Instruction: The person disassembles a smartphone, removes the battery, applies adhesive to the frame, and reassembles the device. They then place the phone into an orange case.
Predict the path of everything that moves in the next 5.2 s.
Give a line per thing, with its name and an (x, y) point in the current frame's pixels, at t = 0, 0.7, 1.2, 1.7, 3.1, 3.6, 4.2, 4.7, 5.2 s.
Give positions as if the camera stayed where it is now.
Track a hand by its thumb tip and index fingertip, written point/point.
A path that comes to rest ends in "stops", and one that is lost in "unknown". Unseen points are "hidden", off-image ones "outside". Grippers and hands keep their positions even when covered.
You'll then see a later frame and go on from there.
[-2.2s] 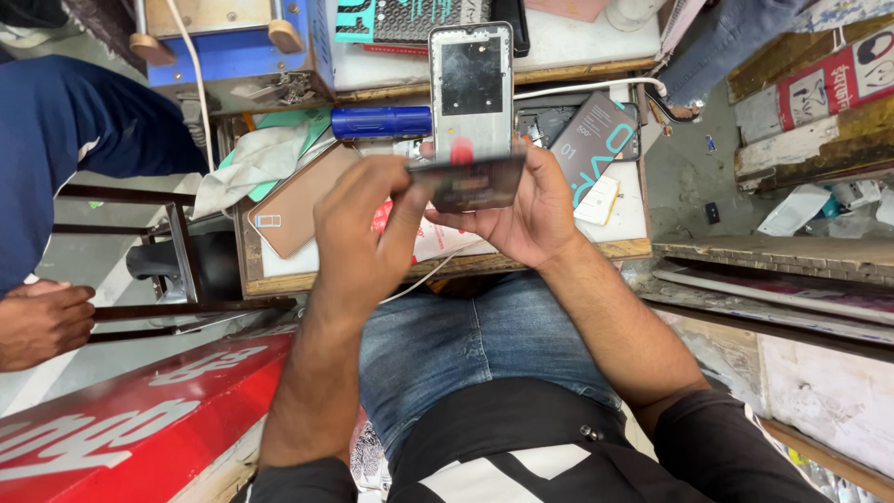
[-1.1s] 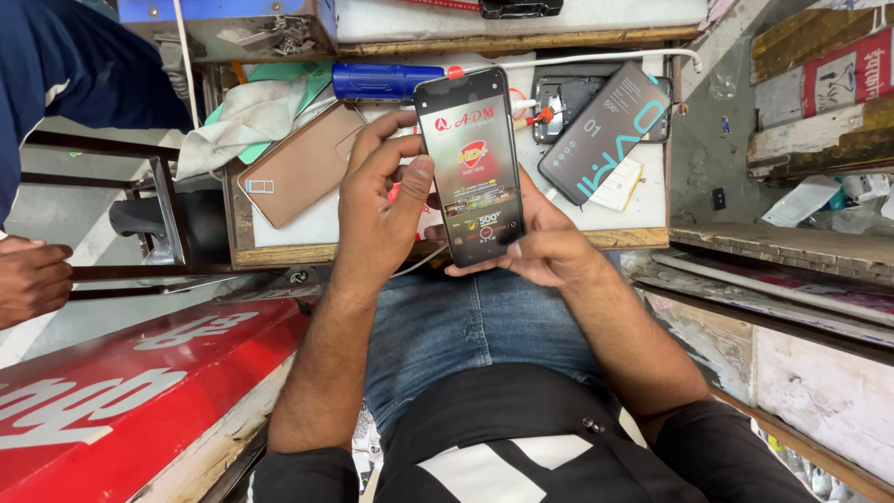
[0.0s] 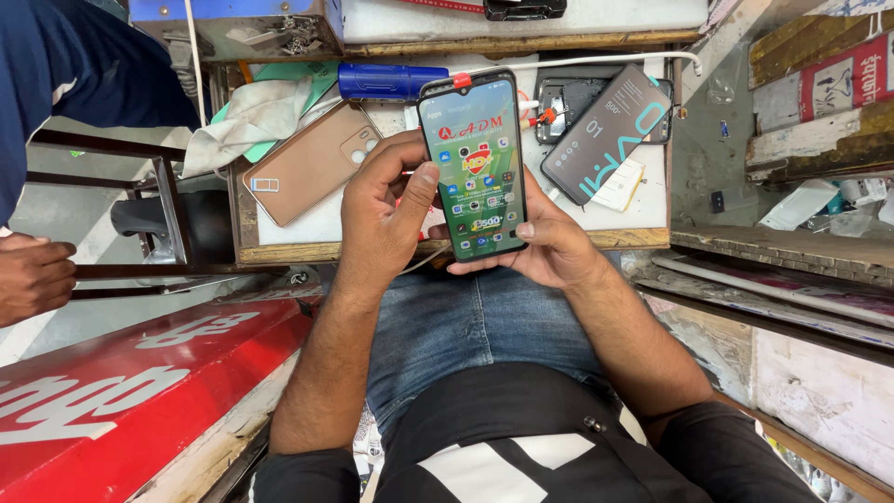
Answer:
smartphone body with silver frame: (474, 165) (469, 180) (470, 182) (472, 187) (473, 190) (474, 191) (478, 190) (471, 217) (472, 217)
phone display panel with printed film: (474, 168) (469, 183) (472, 183) (472, 188) (473, 191) (474, 195) (480, 194) (471, 219) (472, 219)
left hand: (431, 167)/(440, 155) (446, 168)/(435, 149) (432, 184)/(407, 130) (426, 202)/(412, 144) (423, 205)/(413, 153) (420, 174)/(408, 126) (445, 186)/(423, 133) (440, 231)/(426, 183) (426, 224)/(421, 179)
right hand: (517, 232)/(481, 147) (532, 202)/(481, 163) (532, 206)/(481, 164) (521, 256)/(482, 165) (535, 211)/(480, 171) (536, 199)/(463, 187) (535, 202)/(480, 177) (530, 217)/(456, 221) (518, 256)/(459, 209)

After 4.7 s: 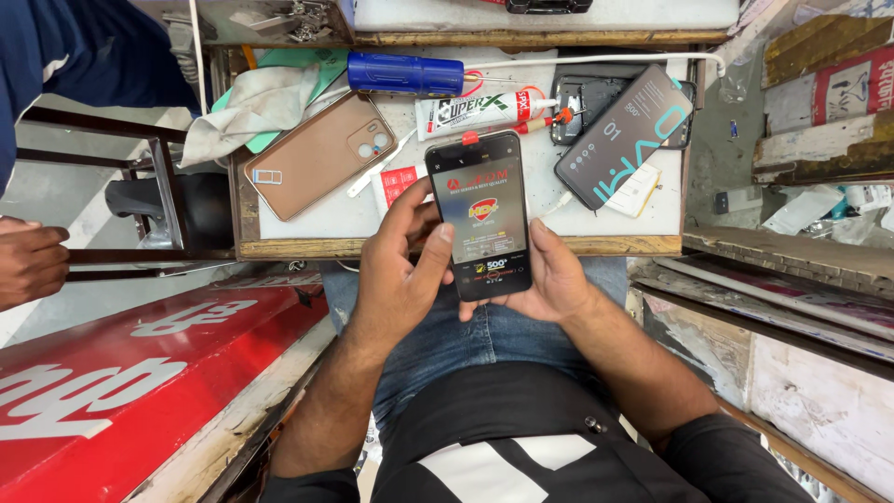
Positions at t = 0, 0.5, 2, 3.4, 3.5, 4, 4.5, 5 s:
smartphone body with silver frame: (479, 215) (480, 216) (508, 50) (516, 25) (509, 30) (497, 36) (500, 32) (498, 46)
phone display panel with printed film: (479, 217) (480, 217) (508, 53) (515, 31) (508, 36) (497, 42) (500, 36) (498, 49)
left hand: (448, 229)/(434, 179) (433, 222)/(429, 175) (492, 96)/(487, 76) (496, 151)/(496, 136) (496, 131)/(490, 114) (560, 75)/(482, 48) (547, 72)/(466, 47) (496, 58)/(483, 51)
right hand: (540, 217)/(462, 217) (526, 258)/(467, 205) (586, 65)/(497, 65) (585, 26)/(477, 11) (583, 36)/(465, 31) (566, 75)/(479, 39) (566, 63)/(489, 40) (572, 41)/(477, 62)

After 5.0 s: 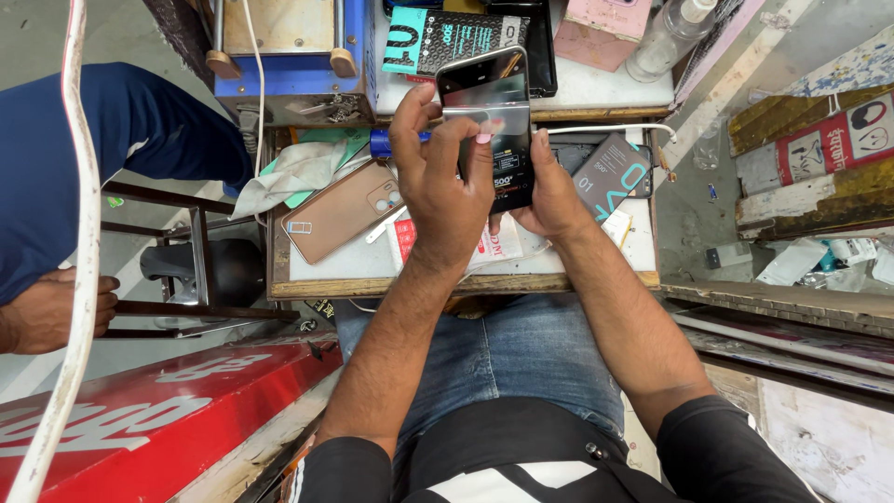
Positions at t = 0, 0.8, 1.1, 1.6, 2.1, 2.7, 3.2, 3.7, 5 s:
smartphone body with silver frame: (487, 126) (483, 120) (494, 109) (515, 115) (533, 113) (526, 104) (562, 87) (545, 95) (519, 155)
phone display panel with printed film: (487, 129) (483, 122) (494, 112) (515, 119) (533, 117) (525, 106) (561, 91) (545, 99) (519, 159)
left hand: (486, 134)/(474, 129) (469, 141)/(462, 133) (478, 180)/(476, 171) (497, 212)/(493, 202) (513, 209)/(509, 201) (506, 192)/(500, 185) (525, 176)/(522, 171) (516, 190)/(512, 186) (502, 232)/(490, 210)
right hand: (545, 121)/(471, 139) (483, 212)/(486, 127) (478, 199)/(488, 124) (493, 194)/(511, 121) (505, 186)/(518, 127) (503, 174)/(525, 101) (523, 148)/(544, 82) (514, 165)/(528, 102) (525, 244)/(513, 167)

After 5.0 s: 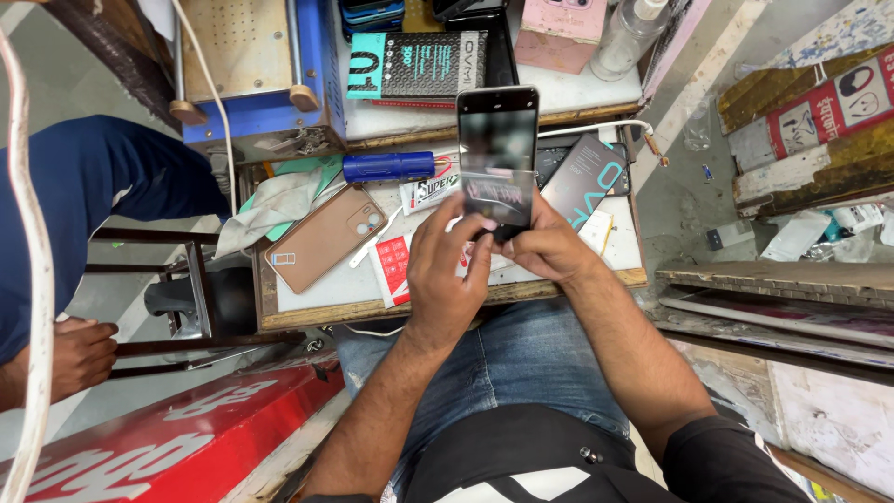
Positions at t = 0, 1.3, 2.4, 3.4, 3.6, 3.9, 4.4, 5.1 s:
smartphone body with silver frame: (497, 161) (443, 265) (415, 257) (413, 253) (412, 254) (412, 253) (407, 255) (355, 258)
phone display panel with printed film: (497, 165) (451, 308) (417, 260) (419, 255) (417, 256) (416, 255) (418, 242) (485, 235)
left hand: (486, 241)/(471, 221) (412, 310)/(395, 283) (370, 275)/(379, 269) (367, 277)/(377, 271) (367, 280)/(377, 273) (366, 278)/(376, 272) (375, 276)/(376, 260) (302, 273)/(287, 245)
right hand: (512, 250)/(493, 173) (508, 277)/(461, 273) (495, 332)/(488, 300) (487, 281)/(478, 236) (482, 298)/(475, 249) (475, 285)/(464, 230) (450, 279)/(430, 197) (495, 268)/(526, 175)

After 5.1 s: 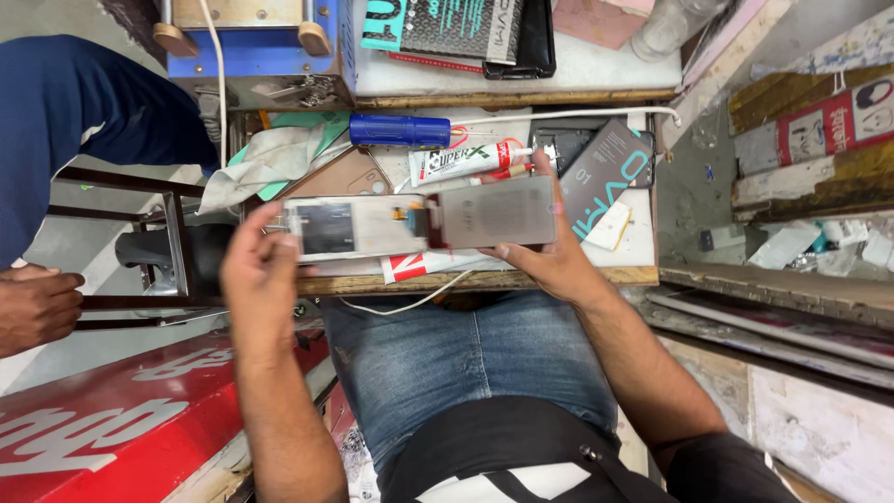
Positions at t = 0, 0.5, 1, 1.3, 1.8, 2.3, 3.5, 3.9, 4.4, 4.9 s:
smartphone body with silver frame: (355, 228) (295, 236) (305, 249) (306, 250) (406, 239) (408, 244) (417, 241) stops
phone display panel with printed film: (492, 215) (436, 229) (422, 237) (423, 231) (520, 221) (520, 224) (540, 216) stops
white and red paper sleeve: (447, 257) (447, 257) (432, 259) (430, 254) (529, 244) (526, 245) (555, 209) stops
left hand: (292, 238)/(278, 206) (218, 238)/(226, 217) (232, 256)/(238, 235) (233, 257)/(240, 237) (345, 246)/(340, 220) (335, 237)/(330, 228) (514, 152)/(514, 118) (510, 80)/(508, 66) (360, 230)/(355, 213) (424, 199)/(419, 168)
right hand: (499, 251)/(542, 156) (496, 250)/(503, 182) (452, 271)/(406, 202) (451, 263)/(422, 207) (544, 251)/(512, 192) (524, 267)/(497, 215) (447, 294)/(435, 287) (451, 287)/(436, 277) (458, 286)/(443, 277) (449, 302)/(436, 303)

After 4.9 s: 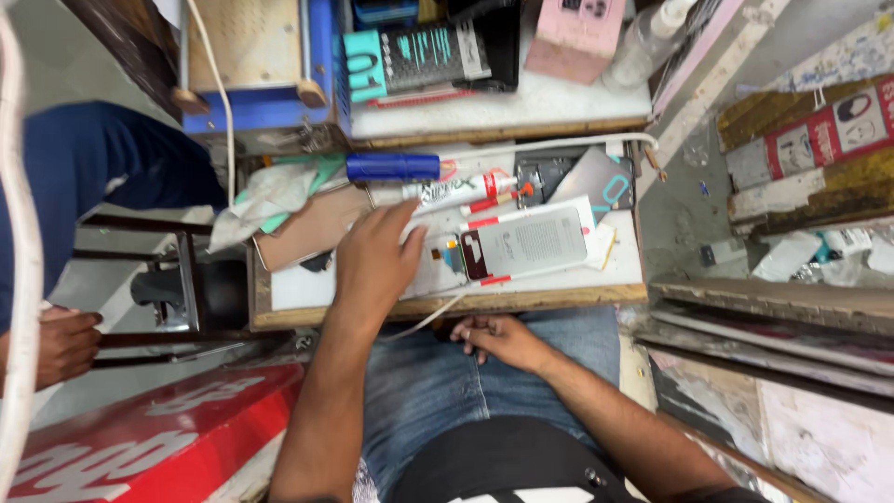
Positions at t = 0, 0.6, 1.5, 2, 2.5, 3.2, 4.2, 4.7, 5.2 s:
left hand: (420, 229)/(414, 201) (439, 224)/(445, 201) (429, 274)/(435, 254) (423, 258)/(428, 245) (432, 271)/(435, 255) (431, 298)/(436, 279) (383, 287)/(398, 247) (330, 314)/(319, 289) (326, 323)/(315, 301)
right hand: (450, 327)/(438, 329) (452, 317)/(438, 312) (475, 380)/(460, 371) (463, 254)/(450, 255) (457, 254)/(446, 253) (455, 255)/(448, 254) (459, 248)/(456, 244) (467, 247)/(456, 243) (477, 246)/(464, 239)

